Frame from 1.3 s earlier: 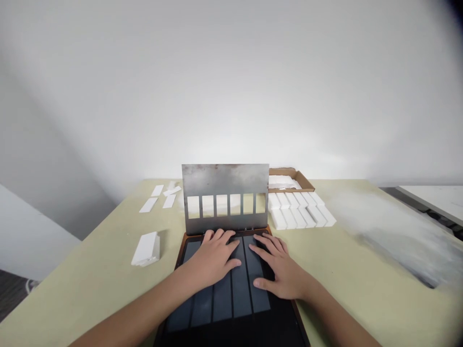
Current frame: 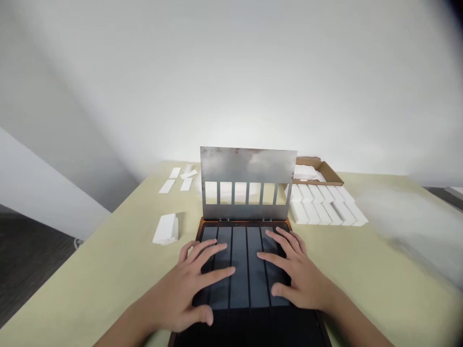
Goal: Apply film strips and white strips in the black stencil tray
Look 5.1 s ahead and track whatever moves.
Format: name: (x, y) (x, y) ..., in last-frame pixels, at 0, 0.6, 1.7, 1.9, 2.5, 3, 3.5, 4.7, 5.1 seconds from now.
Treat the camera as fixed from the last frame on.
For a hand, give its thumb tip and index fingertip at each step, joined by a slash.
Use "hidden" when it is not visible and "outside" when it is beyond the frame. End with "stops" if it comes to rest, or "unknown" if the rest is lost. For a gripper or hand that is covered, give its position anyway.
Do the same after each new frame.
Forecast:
left hand: (215, 321)/(232, 270) (219, 333)/(239, 280) (216, 284)/(225, 255) (216, 284)/(225, 255) (215, 283)/(225, 255) (214, 279)/(224, 255) (216, 284)/(227, 255) (204, 261)/(214, 244) (206, 260)/(215, 245)
right hand: (270, 293)/(259, 255) (269, 295)/(259, 254) (277, 254)/(271, 245) (277, 255)/(271, 244) (277, 254)/(271, 244) (277, 255)/(271, 244) (276, 255)/(270, 244) (271, 275)/(262, 250) (274, 234)/(269, 210)

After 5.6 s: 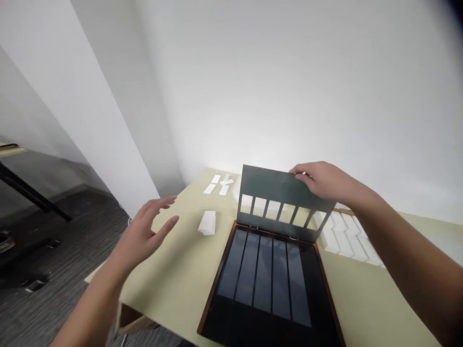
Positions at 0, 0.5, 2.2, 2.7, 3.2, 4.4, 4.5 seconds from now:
slotted metal stencil lid: (282, 200) (268, 278) (272, 283) stops
white strip: hidden hidden (223, 221) (227, 225) (231, 237) hidden hidden
left hand: (176, 218)/(175, 200) (205, 237)/(218, 206) (223, 232)/(229, 205) (226, 239)/(231, 209) (231, 258)/(239, 224) (250, 280)/(261, 247) (250, 280)/(261, 247)
right hand: (294, 173)/(291, 177) (287, 330)/(272, 314) (323, 313)/(316, 283) unknown

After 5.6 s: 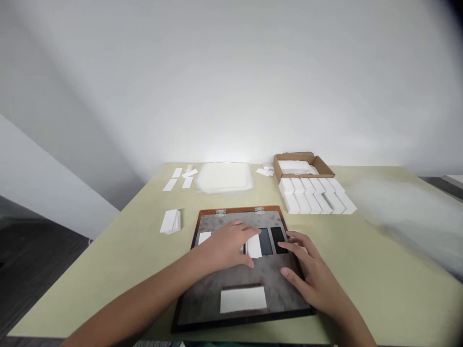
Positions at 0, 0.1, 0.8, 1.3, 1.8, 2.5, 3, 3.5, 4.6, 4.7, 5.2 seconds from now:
white strip: hidden hidden (272, 235) (273, 237) (267, 240) (267, 240) (267, 240) (266, 240) (264, 239) (264, 239) (260, 239)
left hand: (255, 269)/(262, 234) (254, 269)/(261, 233) (268, 250)/(277, 222) (274, 255)/(279, 221) (252, 260)/(266, 229) (250, 254)/(258, 228) (247, 251)/(257, 238) (247, 251)/(255, 244) (257, 271)/(271, 252) (257, 270)/(271, 252) (236, 254)/(246, 240)
right hand: (285, 269)/(281, 247) (285, 268)/(280, 247) (284, 253)/(278, 256) (316, 260)/(311, 265) (290, 252)/(286, 229) (285, 231)/(283, 236) (276, 244)/(270, 225) (274, 248)/(270, 228) (274, 247)/(267, 231) (274, 246)/(266, 233) (253, 250)/(248, 229)

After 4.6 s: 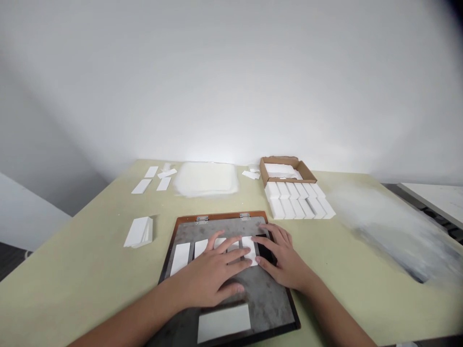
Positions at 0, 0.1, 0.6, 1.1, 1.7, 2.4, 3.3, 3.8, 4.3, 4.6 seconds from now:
left hand: (241, 288)/(257, 265) (242, 287)/(256, 265) (218, 270)/(229, 253) (215, 271)/(224, 256) (216, 268)/(227, 253) (202, 278)/(213, 253) (206, 273)/(212, 254) (205, 271)/(209, 256) (201, 272)/(208, 259) (194, 278)/(201, 267)
right hand: (259, 258)/(253, 241) (259, 257)/(252, 243) (237, 263)/(232, 240) (237, 264)/(232, 246) (239, 265)/(233, 249) (239, 260)/(233, 250) unknown

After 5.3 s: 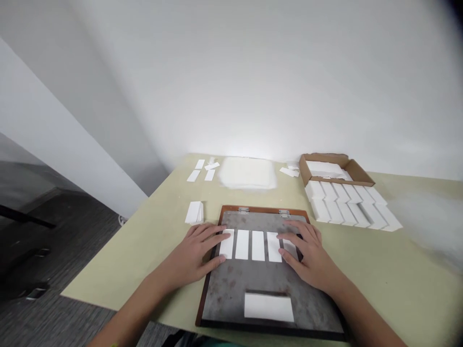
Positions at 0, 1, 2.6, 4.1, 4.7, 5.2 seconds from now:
slotted metal stencil lid: (266, 265) (266, 265) (266, 265) (274, 183) (269, 176) (263, 177)
left hand: (221, 256)/(230, 237) (235, 251)/(241, 244) (237, 260)/(244, 258) (229, 171)/(232, 157) (216, 263)/(217, 262) (215, 259)/(220, 253)
right hand: (284, 248)/(279, 240) (284, 248)/(280, 239) (301, 240)/(294, 232) (280, 148)/(283, 153) (269, 159)/(275, 144) (248, 196)/(248, 181)

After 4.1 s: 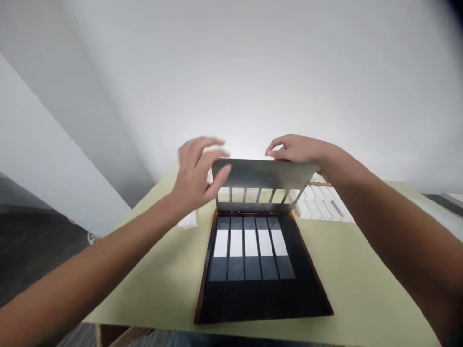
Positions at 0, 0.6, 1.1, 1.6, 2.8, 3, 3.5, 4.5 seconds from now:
slotted metal stencil lid: (263, 185) (258, 180) (254, 180) stops
left hand: (228, 171)/(230, 159) (213, 261)/(214, 261) (212, 258)/(216, 252) (214, 250)/(221, 248) (216, 274)/(221, 259) (216, 270)/(221, 257) (212, 259)/(222, 251) (214, 265)/(223, 258)
right hand: (267, 154)/(270, 158) (258, 164)/(263, 152) (242, 195)/(241, 182) (216, 279)/(220, 241) (228, 250)/(219, 231) (221, 254)/(219, 231) (218, 260)/(220, 231) (233, 245)/(220, 235)

